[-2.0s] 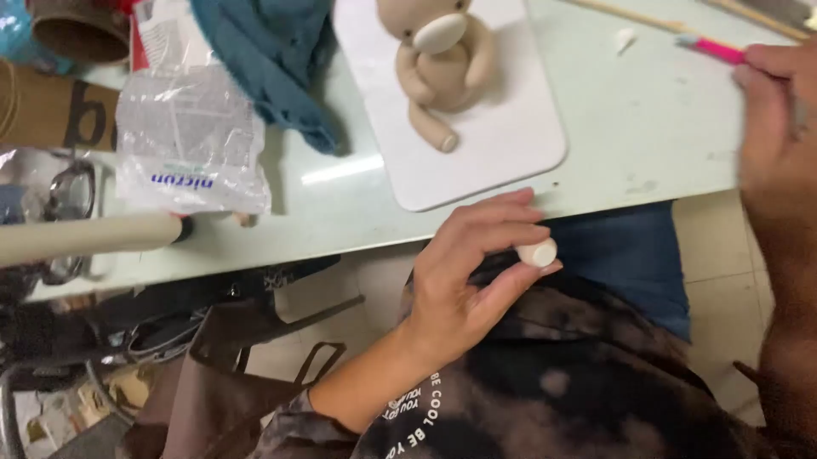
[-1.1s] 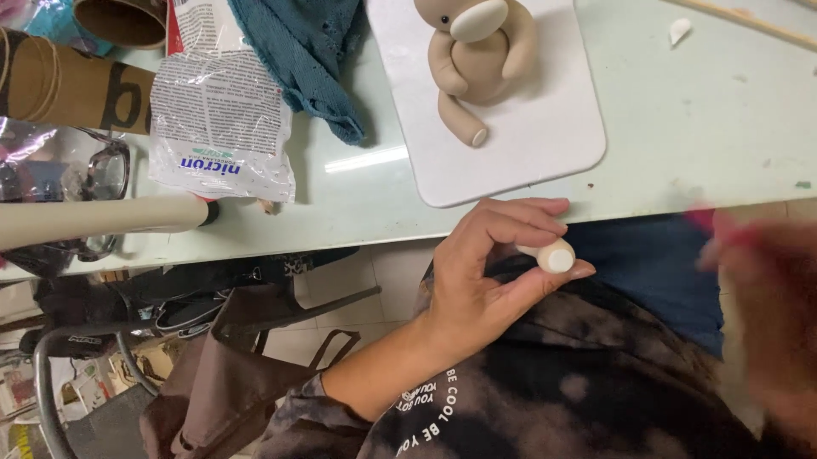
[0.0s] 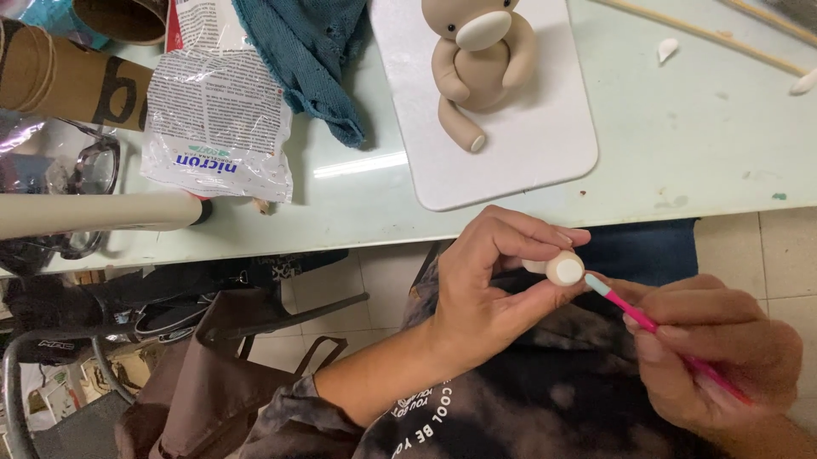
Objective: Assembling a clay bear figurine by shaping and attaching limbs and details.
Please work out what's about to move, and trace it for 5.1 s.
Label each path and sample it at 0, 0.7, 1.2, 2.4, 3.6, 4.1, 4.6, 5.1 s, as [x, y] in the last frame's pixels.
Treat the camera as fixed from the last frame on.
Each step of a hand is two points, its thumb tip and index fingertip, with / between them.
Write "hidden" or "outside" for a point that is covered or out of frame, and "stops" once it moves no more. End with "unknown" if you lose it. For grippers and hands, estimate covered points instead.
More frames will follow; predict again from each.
pink sculpting tool with blue tip: [664, 335] [654, 350] [642, 382] [662, 323] [593, 244] [579, 161] stops
beige clay leg with white paw pad: [559, 268] [559, 274] [561, 284] [574, 286] [573, 281] [533, 185] [548, 198] [563, 197]
left hand: [581, 281]/[551, 258] [576, 284]/[544, 267] [571, 296]/[539, 281] [569, 295]/[563, 282] [551, 306]/[573, 284] [496, 210]/[492, 181] [514, 226]/[507, 185] [524, 206]/[522, 166]
right hand: [643, 332]/[660, 335] [636, 345]/[658, 371] [633, 381]/[645, 378] [594, 320]/[588, 284] [576, 333]/[563, 237] [557, 177]/[558, 160] [535, 198]/[563, 189] [560, 226]/[561, 170]

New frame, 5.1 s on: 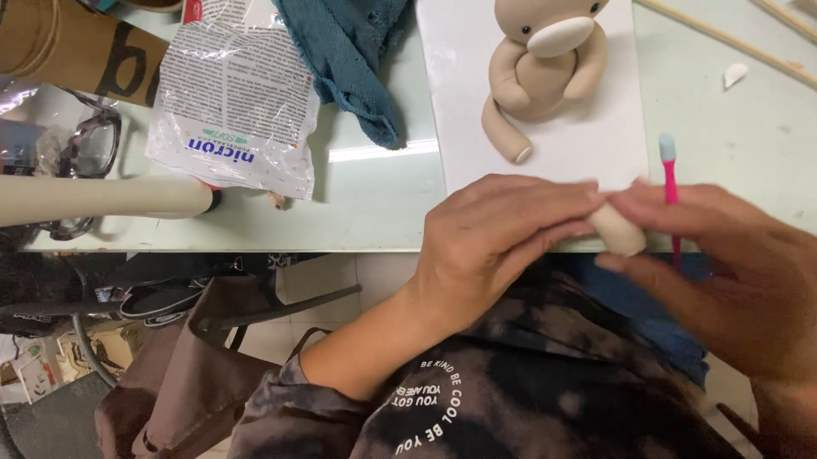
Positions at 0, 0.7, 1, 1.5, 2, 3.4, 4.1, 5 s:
pink sculpting tool with blue tip: [671, 201] [676, 51] [635, 46] [648, 58] outside stops
beige clay leg with white paw pad: [615, 226] [592, 121] [580, 118] stops
beige clay leg with white paw pad: [504, 134] [504, 134] [506, 133] [503, 121] [459, 155] [554, 271] [559, 268] [574, 252]
left hand: [582, 236]/[591, 195] [524, 161]/[467, 74] [521, 158]/[474, 77] [533, 165]/[465, 74] [488, 195]/[437, 121] [564, 263]/[583, 239] [570, 255]/[595, 225] [583, 285]/[587, 226]
right hand: [607, 256]/[619, 198] [577, 163]/[625, 61] [570, 141]/[594, 83] [576, 155]/[606, 60] unknown

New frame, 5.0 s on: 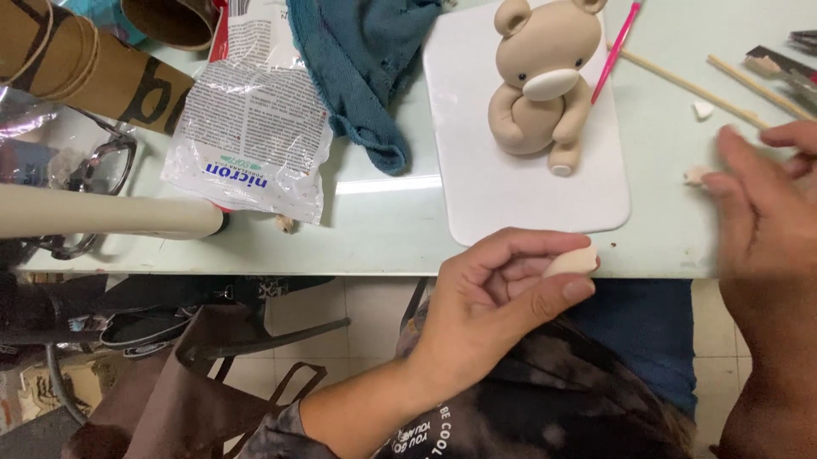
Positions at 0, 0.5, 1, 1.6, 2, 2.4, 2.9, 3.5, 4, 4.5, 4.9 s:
beige clay leg with white paw pad: [571, 265] [584, 285] [586, 289] [583, 293] [586, 296] [590, 294] [607, 295] [611, 298] [593, 301] [602, 309] [599, 316]
left hand: [581, 294]/[581, 243] [605, 323]/[593, 259] [609, 324]/[593, 254] [608, 334]/[568, 257] [614, 337]/[585, 282] [611, 329]/[602, 276] [594, 296]/[600, 262] [594, 296]/[604, 259] [580, 275]/[615, 273] [589, 286]/[623, 276] [592, 319]/[604, 278]
right hand: [722, 169]/[724, 137] [607, 276]/[627, 254] [620, 272]/[644, 263] [618, 291]/[615, 263] [619, 287]/[625, 278] [631, 294]/[622, 270] [653, 279]/[627, 261] [688, 292]/[647, 258] [636, 279]/[632, 273] [646, 279]/[629, 276] [628, 281]/[624, 282]

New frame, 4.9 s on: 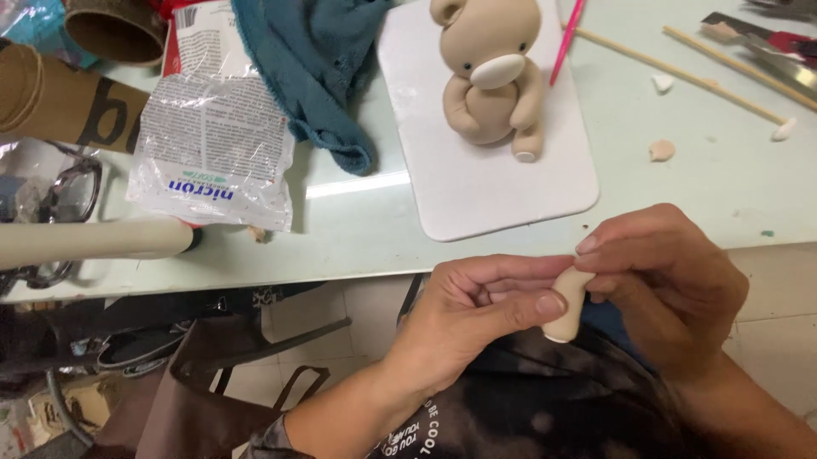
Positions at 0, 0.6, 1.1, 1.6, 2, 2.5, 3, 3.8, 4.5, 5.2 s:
beige clay leg with white paw pad: [567, 302] [425, 153] [427, 144] [444, 134] [449, 136] [442, 138] [467, 172] [487, 232] [506, 226] [525, 224]
left hand: [558, 307]/[569, 263] [423, 160]/[416, 129] [431, 190]/[418, 107] [457, 171]/[437, 106] [444, 169]/[438, 107] [439, 162]/[432, 112] [425, 159]/[452, 146] [475, 260]/[468, 212] [486, 259]/[482, 218] [491, 256]/[498, 223]
right hand: [594, 264]/[590, 266] [520, 222]/[586, 130] [519, 189]/[528, 93] [522, 173]/[522, 105] [533, 171]/[517, 98] [539, 175]/[583, 129] [465, 196]/[496, 173] [508, 243]/[521, 211] [524, 232]/[539, 212] [537, 223]/[560, 213]

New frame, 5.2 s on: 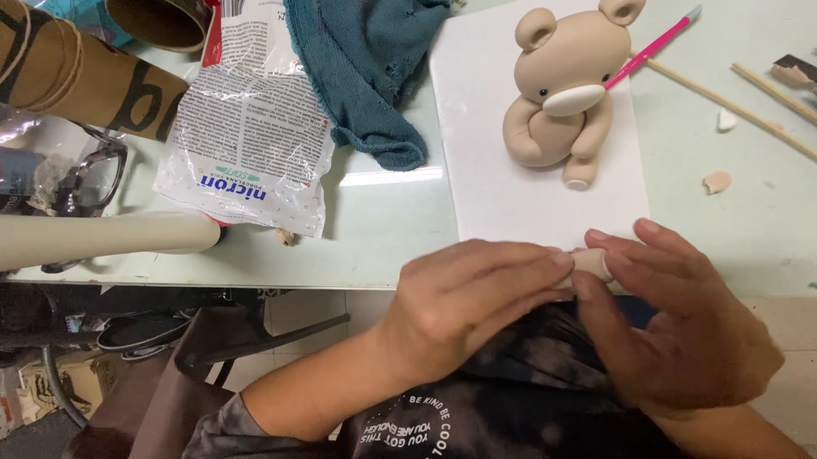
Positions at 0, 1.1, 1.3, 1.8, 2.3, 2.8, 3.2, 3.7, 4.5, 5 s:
beige clay leg with white paw pad: [585, 265] [582, 313] [582, 317] [578, 309] [585, 303] [574, 310] [568, 310] [537, 336] [532, 298] [500, 186]
left hand: [549, 298]/[561, 265] [546, 327]/[559, 268] [546, 329]/[563, 265] [541, 313]/[570, 295] [551, 302]/[567, 277] [563, 301]/[570, 276] [554, 326]/[543, 289] [527, 365]/[523, 328] [510, 339]/[529, 290] [483, 211]/[482, 157]
right hand: [590, 261]/[620, 256] [582, 362]/[582, 297] [578, 360]/[583, 323] [580, 347]/[604, 294] [566, 323]/[611, 285] [556, 317]/[594, 285] [572, 311]/[582, 289] [558, 345]/[554, 334] [532, 302]/[569, 307] [502, 196]/[539, 211]

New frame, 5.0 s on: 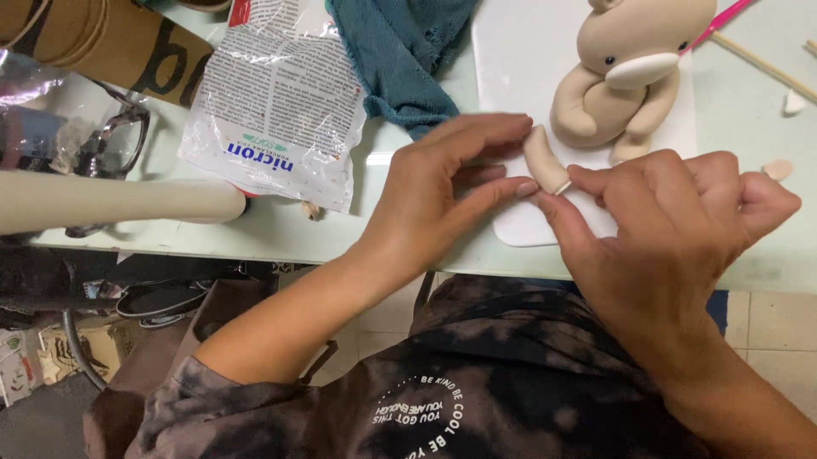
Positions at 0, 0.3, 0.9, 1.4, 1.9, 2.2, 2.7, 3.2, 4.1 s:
beige clay leg with white paw pad: [544, 161] [546, 149] [547, 150] [528, 186] [487, 256] [479, 274] [489, 279] [502, 283] [507, 296]
left hand: [528, 186]/[530, 126] [536, 178]/[532, 122] [525, 161]/[537, 117] [427, 166]/[469, 113] [381, 272]/[493, 91] [372, 314]/[454, 105] [363, 264]/[463, 100] [450, 207]/[529, 165] [431, 387]/[477, 172]
right hand: [542, 172]/[583, 190] [542, 165]/[586, 179] [537, 171]/[579, 177] [532, 204]/[567, 197] [481, 383]/[531, 191] [503, 424]/[532, 191] [496, 420]/[548, 196] [505, 312]/[542, 253] [478, 400]/[508, 229]

